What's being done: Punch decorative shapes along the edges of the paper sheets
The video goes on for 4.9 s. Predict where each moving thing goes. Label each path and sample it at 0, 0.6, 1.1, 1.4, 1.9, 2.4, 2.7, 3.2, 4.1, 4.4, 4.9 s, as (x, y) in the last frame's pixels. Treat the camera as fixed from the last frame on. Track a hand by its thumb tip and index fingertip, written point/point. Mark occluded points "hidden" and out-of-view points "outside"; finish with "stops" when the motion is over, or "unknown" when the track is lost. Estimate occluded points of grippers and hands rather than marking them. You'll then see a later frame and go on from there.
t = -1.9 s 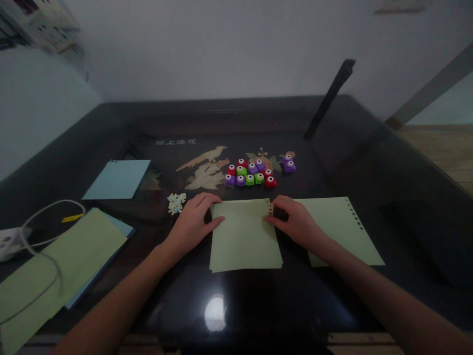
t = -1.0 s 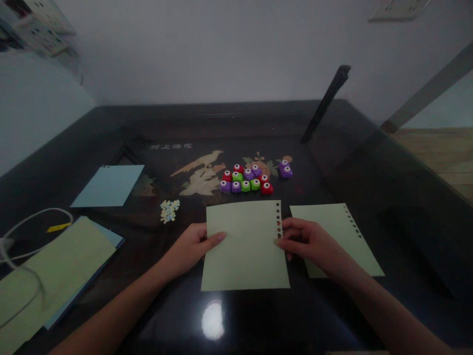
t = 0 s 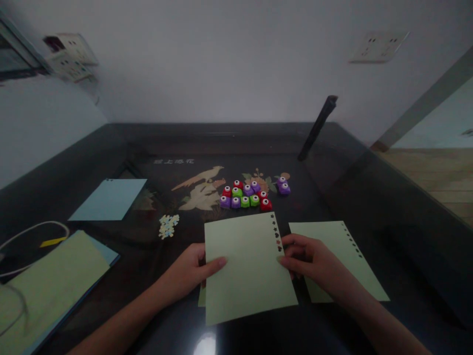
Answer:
pale green paper sheet: (245, 266) (241, 261) (241, 265) (242, 263) (244, 261) (240, 259) (239, 258) (238, 259) (233, 254) (241, 258) (249, 252)
green craft punch: (254, 201) (254, 201) (254, 201) (254, 201) (254, 201) (254, 201) (254, 201) (254, 201) (266, 193) (307, 231) (306, 240)
left hand: (230, 261)/(229, 264) (228, 254)/(227, 257) (228, 261)/(231, 258) (227, 261)/(229, 260) (228, 257)/(230, 257) (226, 255)/(230, 254) (226, 254)/(230, 251) (225, 256)/(230, 251) (220, 252)/(225, 244) (231, 255)/(231, 252) (238, 249)/(234, 249)
right hand: (277, 262)/(276, 247) (275, 274)/(271, 251) (276, 272)/(271, 254) (275, 269)/(274, 256) (274, 266)/(275, 254) (274, 261)/(272, 249) (280, 248)/(277, 240) (272, 206)/(268, 203) (264, 199)/(264, 190) (299, 240)/(294, 219) (304, 252)/(296, 228)

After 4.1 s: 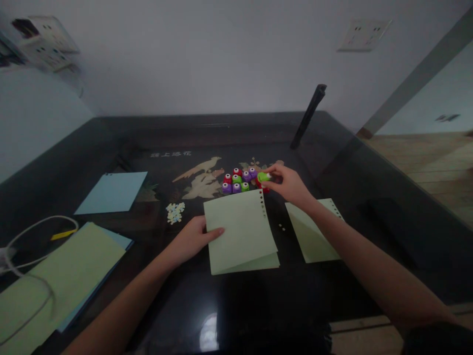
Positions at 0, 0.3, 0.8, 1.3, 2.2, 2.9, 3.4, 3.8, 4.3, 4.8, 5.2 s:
pale green paper sheet: (238, 232) (246, 233) (252, 229) stops
green craft punch: (264, 177) (301, 206) (300, 213) (295, 218) (292, 224) stops
left hand: (226, 229)/(230, 224) (237, 231)/(236, 230) (242, 226)/(238, 228) (240, 229)/(234, 235) (241, 231)/(237, 235) (241, 231)/(237, 237) (241, 231)/(238, 239) (241, 230)/(237, 241) (241, 232)/(234, 243) (241, 232)/(240, 236) (240, 232)/(237, 239)
right hand: (262, 183)/(261, 176) (294, 214)/(289, 198) (299, 223)/(291, 205) (294, 226)/(287, 212) (289, 231)/(287, 222) (286, 234)/(284, 224) (285, 234)/(283, 225) (284, 234)/(285, 226) (284, 232)/(286, 227) stops

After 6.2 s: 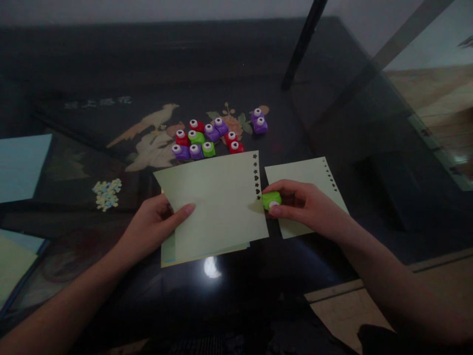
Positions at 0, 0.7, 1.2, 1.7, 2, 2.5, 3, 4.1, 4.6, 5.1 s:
pale green paper sheet: (214, 205) (216, 205) (218, 206) (218, 204) (219, 206) (219, 205) (217, 201) (228, 209) (308, 182) (310, 196)
green craft punch: (272, 201) (275, 189) (279, 179) (287, 129) (269, 134) (264, 136) stops
left hand: (196, 206)/(193, 208) (197, 207)/(197, 204) (197, 207)/(197, 204) (198, 210)/(198, 204) (199, 211)/(198, 204) (199, 210)/(198, 204) (195, 207)/(198, 198) (195, 209)/(189, 177) (267, 153)/(273, 141) (278, 172)/(282, 165)
right hand: (265, 212)/(262, 198) (273, 195)/(263, 178) (272, 186)/(269, 169) (279, 137)/(283, 127) (264, 139)/(270, 132) (262, 140)/(263, 135) (263, 134)/(262, 132) (256, 198)/(255, 194) (342, 174)/(337, 156) (335, 190)/(336, 172)

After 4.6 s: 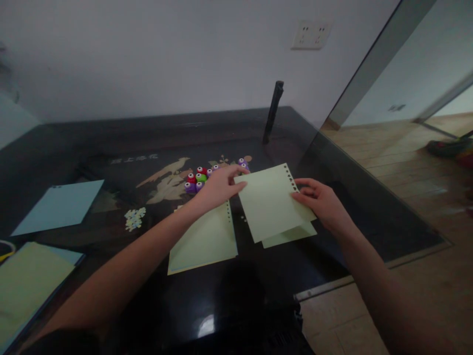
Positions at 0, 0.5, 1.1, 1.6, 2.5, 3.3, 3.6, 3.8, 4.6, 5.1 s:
pale green paper sheet: (273, 201) (284, 215) stops
left hand: (245, 184)/(248, 177) (258, 198)/(261, 193) (258, 200)/(260, 195) (257, 198)/(261, 194) (181, 216)/(184, 204) (190, 220)/(187, 203) (183, 215)/(182, 205) (184, 214)/(182, 203) (180, 218)/(181, 202) (199, 265)/(208, 261)
right hand: (291, 194)/(292, 185) (298, 208)/(300, 197) (298, 210)/(299, 200) (298, 210)/(298, 204) (236, 207)/(232, 204) (230, 209)/(225, 204) (226, 207)/(230, 207) (226, 208)/(232, 206) (230, 205)/(224, 194) (204, 211)/(205, 202)

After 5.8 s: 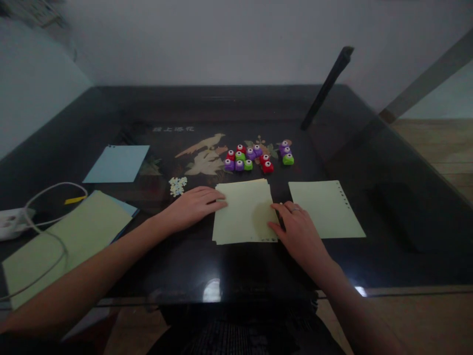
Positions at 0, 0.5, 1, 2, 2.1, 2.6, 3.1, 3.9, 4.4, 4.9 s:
left hand: (215, 207)/(227, 206) (231, 207)/(228, 183) (228, 207)/(227, 185) (304, 230)/(309, 220) (301, 218)/(306, 210) (291, 215)/(296, 207) (222, 192)/(222, 179) (224, 203)/(223, 183) (225, 203)/(223, 181) (221, 196)/(224, 187)
right hand: (272, 221)/(271, 209) (263, 200)/(263, 178) (265, 198)/(265, 180) (347, 198)/(353, 198) (351, 203)/(359, 203) (351, 207)/(354, 199) (354, 205)/(358, 192) (265, 196)/(263, 178) stops

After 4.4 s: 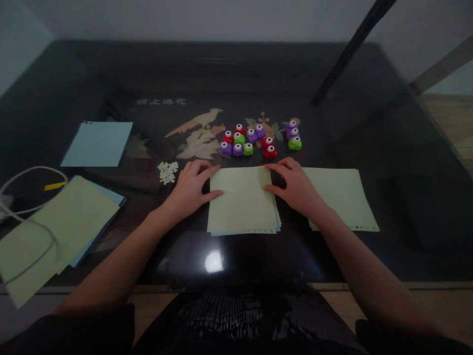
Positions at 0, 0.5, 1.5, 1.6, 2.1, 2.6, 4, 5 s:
pale green paper sheet: (242, 199) (242, 202) (248, 197) (249, 199) (340, 155) (355, 155) (352, 140) (335, 146)
red craft punch: (271, 152) (271, 152) (271, 152) (271, 152) (271, 152) hidden (292, 181) (294, 187)
left hand: (222, 191)/(220, 167) (218, 184)/(221, 174) (217, 173)/(213, 169) (219, 175)/(215, 170) (250, 160)/(257, 159) (270, 154)/(277, 148) (299, 185)/(295, 180) (301, 192)/(288, 191)
right hand: (266, 184)/(264, 166) (267, 184)/(263, 164) (269, 197)/(263, 193) (266, 200)/(261, 197) (345, 171)/(340, 178) (353, 170)/(344, 175) (343, 166)/(339, 172) (329, 175)/(327, 176)

